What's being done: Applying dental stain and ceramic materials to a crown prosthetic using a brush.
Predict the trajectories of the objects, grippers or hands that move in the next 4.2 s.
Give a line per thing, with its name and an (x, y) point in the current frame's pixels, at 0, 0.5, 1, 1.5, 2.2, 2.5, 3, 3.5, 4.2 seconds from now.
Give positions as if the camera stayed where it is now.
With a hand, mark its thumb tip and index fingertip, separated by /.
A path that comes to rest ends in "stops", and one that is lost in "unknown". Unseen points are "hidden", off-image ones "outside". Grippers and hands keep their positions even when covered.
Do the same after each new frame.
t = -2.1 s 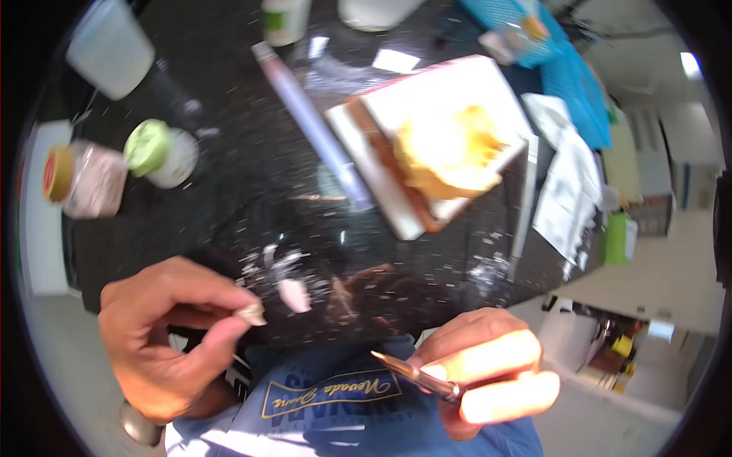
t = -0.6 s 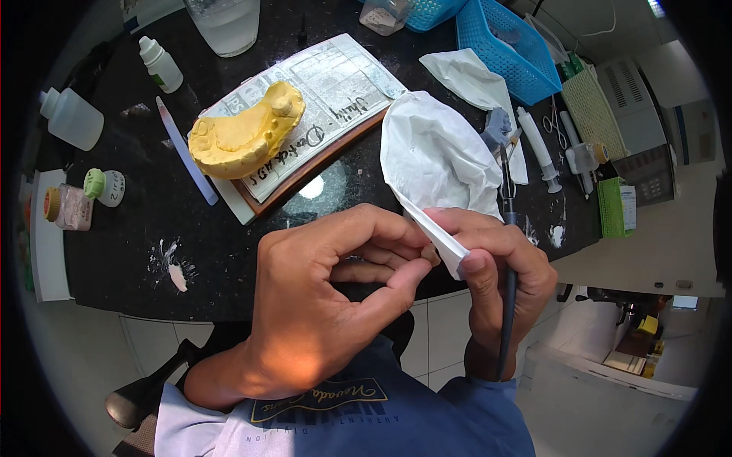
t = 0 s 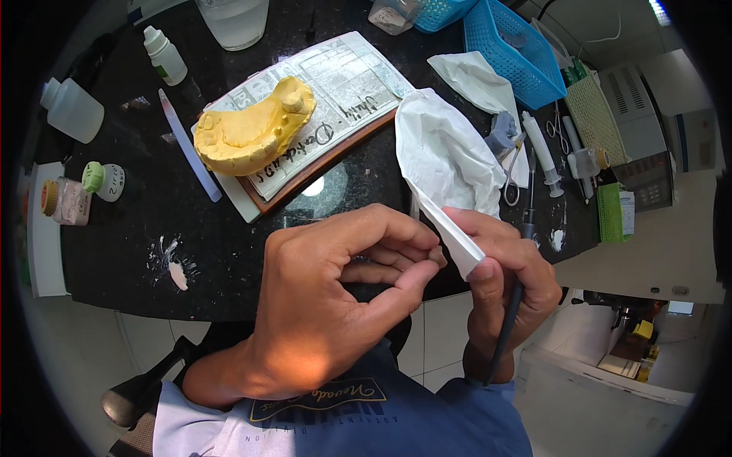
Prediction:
small ceramic dental crown: (438, 256) (396, 260) (349, 277) (329, 287) (240, 320) stops
thin black brush: (518, 286) (578, 260) (532, 154) (489, 154) (348, 366) (339, 360) (336, 360) (335, 363) (330, 364)
large white tissue: (450, 169) (452, 193) stops
left hand: (421, 271)/(422, 244) (382, 274)/(379, 240) (333, 287)/(327, 249) (328, 290)/(303, 262) (238, 321)/(227, 300) (236, 316)/(228, 298) (242, 320)/(229, 300) stops
right hand: (470, 258)/(466, 243) (616, 273)/(576, 177) (512, 192)/(519, 181) (485, 203)/(497, 187) (343, 391)/(367, 361) (333, 382)/(331, 363) (330, 372)/(330, 360) (329, 377)/(333, 362) (326, 378)/(329, 364)

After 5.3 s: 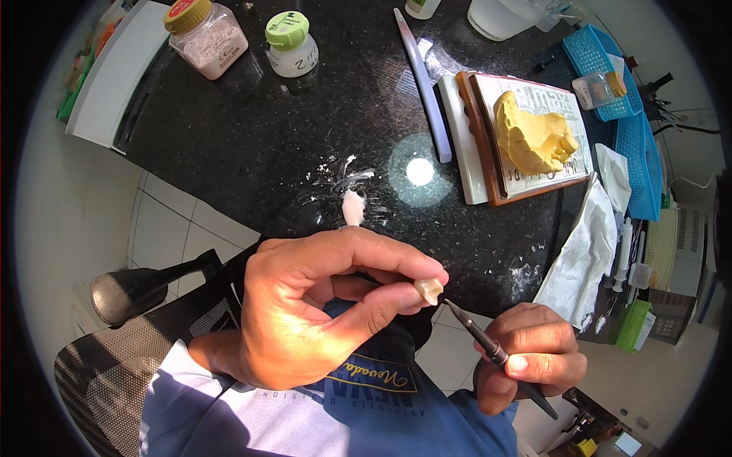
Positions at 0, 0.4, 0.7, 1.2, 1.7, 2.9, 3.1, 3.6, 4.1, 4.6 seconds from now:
small ceramic dental crown: (429, 290) (412, 294) (489, 314) (541, 310) (550, 314) (543, 305) (539, 309) (562, 302) (583, 296) (587, 298)
thin black brush: (499, 356) (620, 354) (575, 324) (576, 371) (606, 345) (636, 360) (660, 311) (633, 270) stops
large white tissue: (581, 257) (581, 257) (581, 257) (585, 268) (575, 245) (552, 285) stops
left hand: (409, 290)/(419, 264) (396, 297)/(403, 269) (470, 318)/(491, 284) (531, 311)/(540, 287) (535, 327)/(549, 298) (538, 312)/(545, 278) (534, 313)/(538, 285) (554, 308)/(553, 281) (576, 312)/(577, 282) (571, 315)/(578, 282)
right hand: (478, 372)/(510, 359) (578, 385)/(609, 346) (507, 323)/(556, 281) (550, 323)/(559, 315) (579, 329)/(564, 305) (648, 347)/(651, 301) (635, 288)/(628, 291) (618, 297)/(633, 282) (558, 312)/(587, 286) (574, 312)/(595, 287)

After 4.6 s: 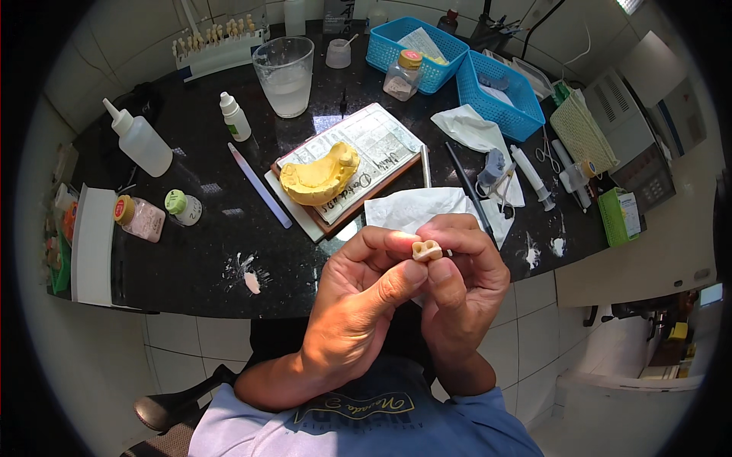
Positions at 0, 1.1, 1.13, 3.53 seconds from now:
small ceramic dental crown: (427, 250) (400, 117) (397, 118) hidden
yellow dental plaster model: (319, 176) (328, 178) (325, 176) (339, 167)
left hand: (410, 272)/(409, 244) (305, 218)/(307, 184) (306, 215)/(309, 181) (321, 163)/(331, 142)
right hand: (428, 267)/(430, 237) (411, 110)/(397, 106) (408, 110)/(394, 108) unknown

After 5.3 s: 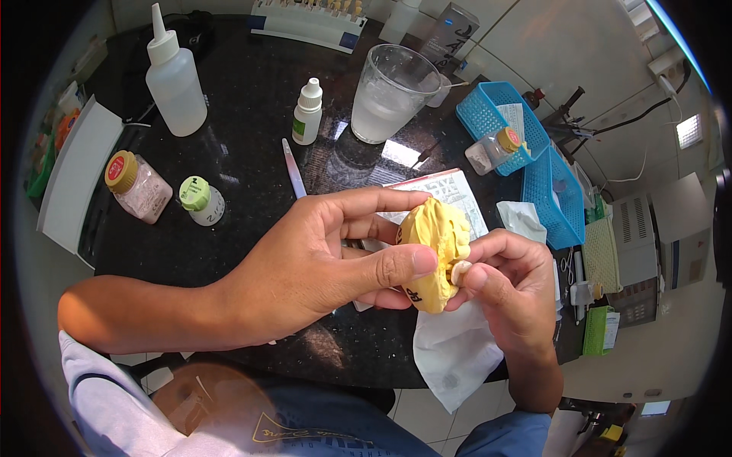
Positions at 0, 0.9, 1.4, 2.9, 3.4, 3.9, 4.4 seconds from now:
small ceramic dental crown: hidden (460, 272) (456, 271) (447, 254) (446, 256) (447, 258) (440, 257)
yellow dental plaster model: (435, 251) (437, 248) (436, 248) (423, 241) stops
left hand: (432, 255)/(422, 206) (433, 258)/(426, 197) (431, 261)/(425, 198) (431, 257)/(408, 193) stops

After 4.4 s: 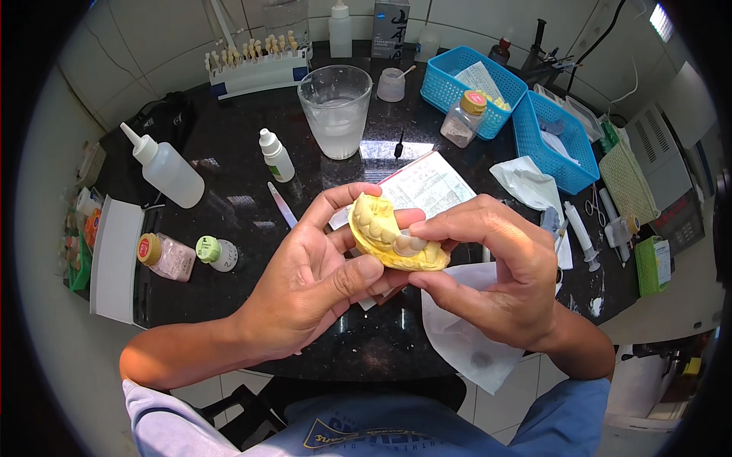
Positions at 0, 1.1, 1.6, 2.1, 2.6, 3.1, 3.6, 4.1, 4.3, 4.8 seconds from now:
small ceramic dental crown: (409, 244) (423, 242) (411, 245) (382, 268) (386, 279) (393, 296) (393, 279) (403, 270) (391, 276) (351, 303)
yellow dental plaster model: (391, 236) (391, 242) (388, 235) (400, 257) (389, 262) (395, 277) (393, 263) (391, 253) (355, 255) (318, 291)
left hand: (382, 256)/(377, 191) (384, 267)/(366, 208) (372, 245)/(381, 191) (356, 227)/(402, 225) (406, 312)/(395, 209) (402, 315)/(404, 217) (409, 323)/(399, 216) (347, 243)/(392, 190) (302, 298)/(359, 177) (314, 334)/(296, 236)
right hand: (423, 277)/(425, 226) (427, 287)/(421, 228) (426, 321)/(442, 184) (407, 282)/(413, 201) (435, 269)/(424, 228) (439, 279)/(428, 246) (440, 256)/(423, 218) (428, 201)/(393, 157) (490, 176)/(486, 137) (391, 283)/(390, 269)

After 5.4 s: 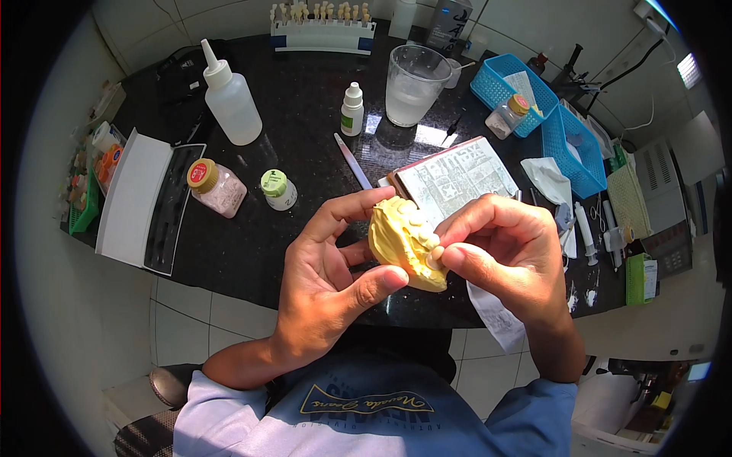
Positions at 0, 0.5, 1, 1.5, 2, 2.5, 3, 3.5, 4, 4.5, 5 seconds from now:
small ceramic dental crown: (438, 255) (437, 275) (448, 309) (450, 306) (433, 274) (435, 274) (436, 274) (437, 278) (437, 277) (440, 276) (443, 273)
yellow dental plaster model: (406, 243) (408, 273) (431, 306) (435, 294) (405, 255) (409, 260) stops
left hand: (405, 278)/(384, 191) (411, 294)/(375, 242) (414, 351)/(410, 360) (443, 324)/(438, 357) (404, 295)/(381, 196) (397, 284)/(393, 206) stops
right hand: (450, 259)/(443, 241) (470, 265)/(462, 210) (455, 320)/(466, 225) (455, 312)/(472, 223) (507, 273)/(501, 225) (447, 276)/(448, 255) (444, 280)/(449, 260) (445, 280)/(452, 251) (445, 282)/(452, 247) (447, 281)/(454, 243) (450, 277)/(458, 239)

